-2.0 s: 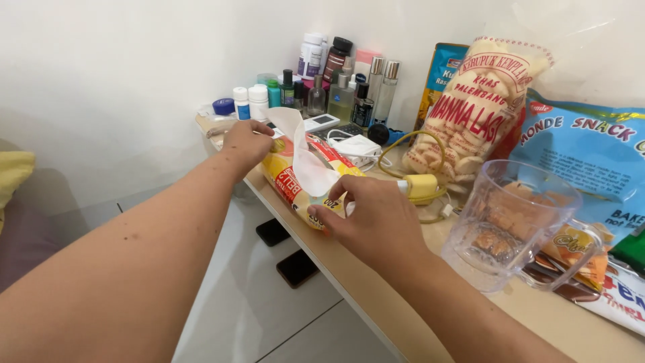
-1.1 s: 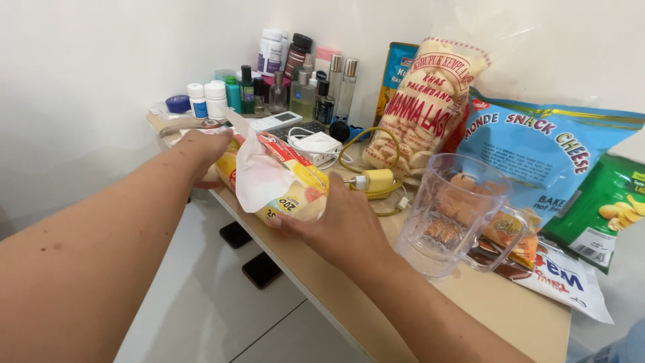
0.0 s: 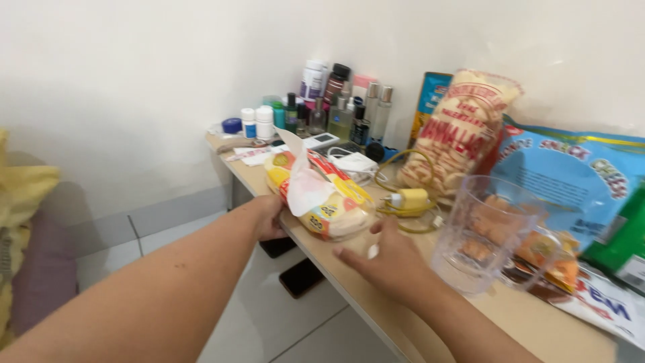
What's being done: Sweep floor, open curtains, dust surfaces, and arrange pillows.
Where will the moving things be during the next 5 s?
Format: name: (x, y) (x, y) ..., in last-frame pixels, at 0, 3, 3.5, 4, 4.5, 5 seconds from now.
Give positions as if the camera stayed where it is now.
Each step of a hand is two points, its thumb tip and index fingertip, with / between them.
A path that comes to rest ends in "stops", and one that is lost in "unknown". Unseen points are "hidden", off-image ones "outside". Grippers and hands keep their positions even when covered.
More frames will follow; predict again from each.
crumpled white tissue: (373, 251) (36, 150) (51, 230) outside hidden hidden
yellow horse-print pillow: (18, 207) outside outside stops
right hand: (336, 257)/(374, 234) outside (16, 238)/(26, 234) outside unknown

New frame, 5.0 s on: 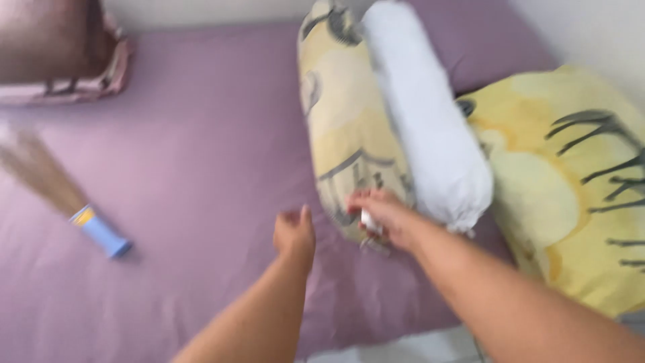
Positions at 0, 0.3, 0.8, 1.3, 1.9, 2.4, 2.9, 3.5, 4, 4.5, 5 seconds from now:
crumpled white tissue: (370, 221) (256, 222) (146, 239) (131, 248) hidden hidden hidden hidden hidden hidden (369, 187)
stick broom with blue handle: (68, 202) (68, 202) (68, 202) (83, 203) (133, 188) (290, 78) (341, 115) (356, 95) (359, 87) (357, 91) (352, 85)
left hand: (306, 210)/(296, 217) (202, 202)/(190, 204) (109, 224)/(37, 229) (133, 233)/(127, 236) (188, 227)/(176, 223) (308, 150)/(294, 129) (365, 176)/(359, 164) (365, 151)/(366, 138) (364, 154)/(366, 144) (362, 160)/(358, 149) (290, 173)/(291, 161)
right hand: (348, 200)/(349, 201) (229, 204)/(237, 205) (120, 229)/(131, 229) (104, 239)/(123, 227) (168, 243)/(183, 218) (292, 151)/(299, 142) (360, 184)/(368, 174) (367, 157)/(371, 153) (367, 151)/(376, 151) (364, 152)/(385, 136) (351, 192)/(359, 168)

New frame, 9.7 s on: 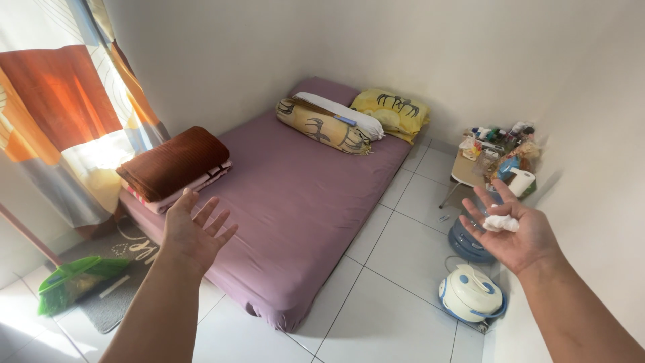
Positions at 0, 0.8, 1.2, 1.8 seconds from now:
crumpled white tissue: (501, 224) (551, 269) (532, 262) (511, 265)
left hand: (189, 191)/(196, 195) (158, 246)/(163, 243) (139, 232)/(150, 233) (126, 231)/(142, 230)
right hand: (493, 213)/(495, 184) (546, 259)/(541, 220) (527, 253)/(525, 216) (505, 254)/(507, 218)

